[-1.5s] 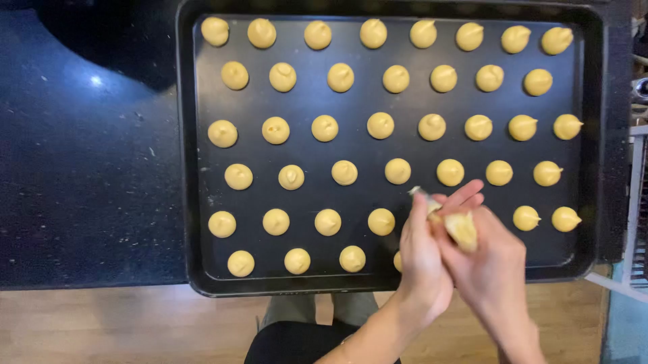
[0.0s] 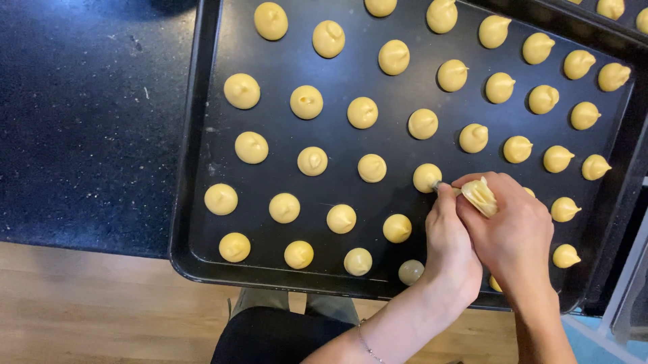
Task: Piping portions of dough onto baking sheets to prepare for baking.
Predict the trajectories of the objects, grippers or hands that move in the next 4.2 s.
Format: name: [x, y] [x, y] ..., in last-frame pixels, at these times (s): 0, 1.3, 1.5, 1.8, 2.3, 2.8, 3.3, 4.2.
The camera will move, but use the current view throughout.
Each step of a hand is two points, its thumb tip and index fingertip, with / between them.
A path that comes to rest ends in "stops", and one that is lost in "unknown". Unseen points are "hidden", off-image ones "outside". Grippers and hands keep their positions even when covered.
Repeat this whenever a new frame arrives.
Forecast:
piping bag with metal tip: [472, 193] [535, 308] [480, 301] [408, 251] [364, 222] [415, 331] outside [570, 292]
left hand: [439, 188]/[474, 183] [496, 296]/[534, 282] [428, 282]/[465, 277] [340, 232]/[379, 234] [301, 203]/[342, 199] [369, 303]/[409, 302] [511, 362]/[524, 354] [528, 275]/[551, 281]
right hand: [454, 193]/[460, 186] [493, 291]/[502, 275] [455, 293]/[471, 276] [380, 254]/[384, 241] [345, 222]/[362, 209] [398, 325]/[404, 311] [485, 347]/[486, 336] [550, 287]/[554, 280]

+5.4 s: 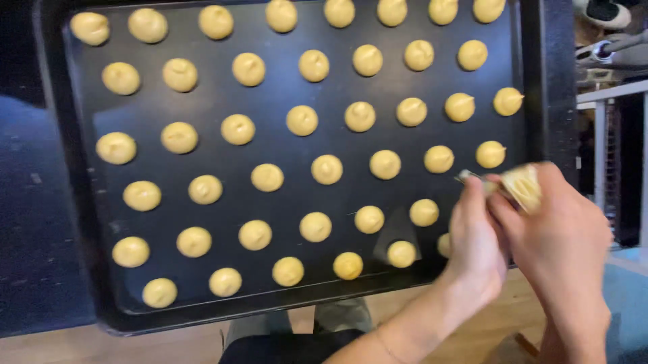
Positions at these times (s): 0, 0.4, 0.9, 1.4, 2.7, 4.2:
piping bag with metal tip: [512, 186] [494, 149] [479, 152] [486, 152] outside outside
left hand: [468, 181]/[500, 183] [455, 156]/[490, 145] [448, 162]/[480, 146] [456, 164]/[486, 147] [621, 190]/outside outside
right hand: [492, 190]/[524, 185] [480, 159]/[507, 149] [468, 167]/[490, 144] [469, 165]/[491, 142] [629, 230]/[642, 205] outside

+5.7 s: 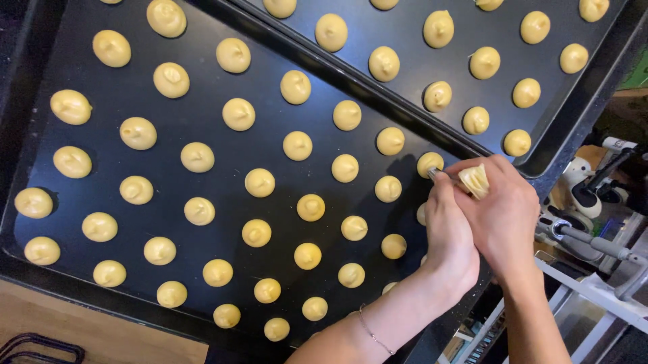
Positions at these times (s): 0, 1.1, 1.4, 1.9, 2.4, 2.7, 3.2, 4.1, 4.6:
piping bag with metal tip: [469, 180] [544, 282] [505, 273] [491, 272] [467, 245] [465, 240] [460, 236] outside outside
left hand: [437, 175]/[473, 170] [483, 259]/[520, 257] [463, 242]/[499, 241] [449, 230]/[479, 247] [438, 227]/[465, 240] [436, 226]/[464, 234] [428, 229]/[452, 225] outside outside
right hand: [443, 181]/[461, 167] [515, 264]/[538, 258] [479, 267]/[496, 257] [471, 266]/[473, 260] [449, 244]/[467, 234] [444, 237]/[467, 231] [435, 231]/[461, 226] outside outside

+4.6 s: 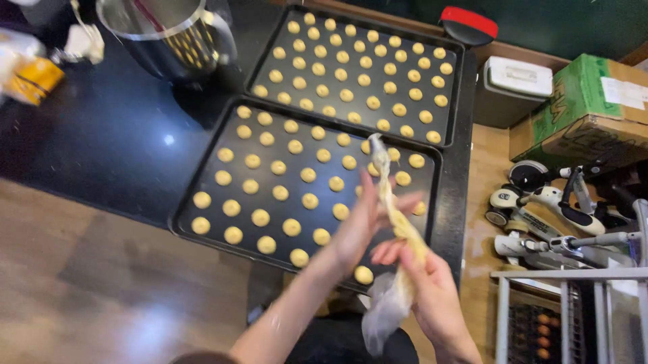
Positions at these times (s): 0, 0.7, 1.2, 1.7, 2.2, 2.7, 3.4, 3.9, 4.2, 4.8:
piping bag with metal tip: [402, 231] [194, 327] outside outside outside outside [375, 288] [253, 247] [220, 226] [232, 218]
left hand: [361, 177]/[395, 178] outside outside outside outside outside [348, 313]/[353, 303] [228, 246]/[248, 239] [175, 223]/[215, 209] [229, 191]/[250, 202]
right hand: [396, 259]/[383, 275] [175, 356]/outside outside outside outside outside/[329, 335] [390, 272]/[386, 286] [267, 235]/[260, 243] [249, 226]/[238, 231] [249, 215]/[239, 216]

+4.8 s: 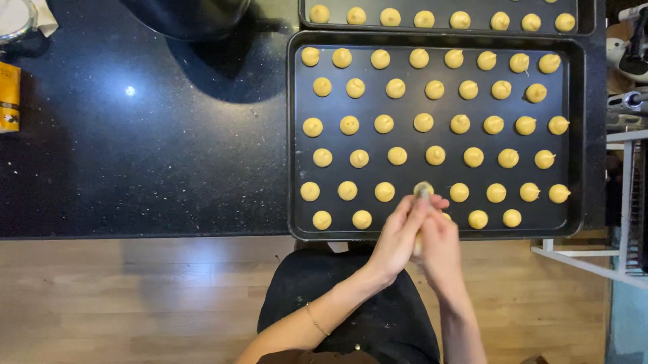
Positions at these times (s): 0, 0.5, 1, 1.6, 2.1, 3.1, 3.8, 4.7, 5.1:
piping bag with metal tip: [418, 224] [459, 158] [419, 124] [409, 117] [413, 116] [405, 118] [410, 108] [477, 115] [357, 72]
left hand: [420, 199]/[438, 201] [424, 132]/[444, 133] [388, 115]/[411, 108] [389, 116]/[409, 117] [386, 109]/[402, 111] [385, 121]/[406, 120] [363, 157]/[381, 156] [445, 105]/[468, 90] [336, 73]/[355, 70]
right hand: [426, 211]/[411, 214] [455, 154]/[452, 150] [407, 125]/[419, 125] [396, 118]/[414, 110] [405, 119]/[417, 117] [393, 118]/[400, 108] [404, 109]/[403, 105] [458, 114]/[456, 109] [343, 71]/[355, 56]

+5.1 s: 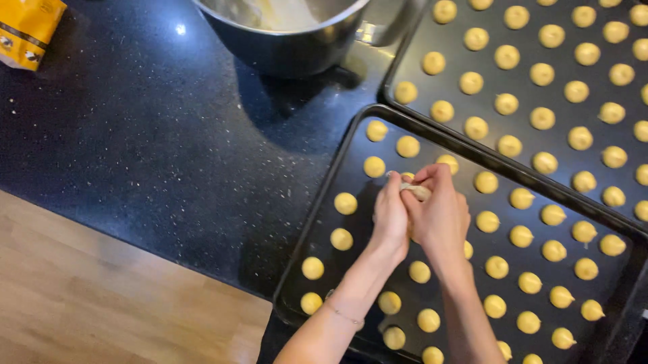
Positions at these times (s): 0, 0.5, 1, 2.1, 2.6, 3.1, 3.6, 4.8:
piping bag with metal tip: [415, 190] [396, 176] [386, 165] outside outside outside outside outside
left hand: [392, 174]/[413, 181] [382, 168]/[406, 175] [368, 173]/[395, 171] outside outside outside outside outside
right hand: [402, 187]/[422, 177] [383, 168]/[402, 163] [372, 167]/[383, 160] outside outside outside outside outside

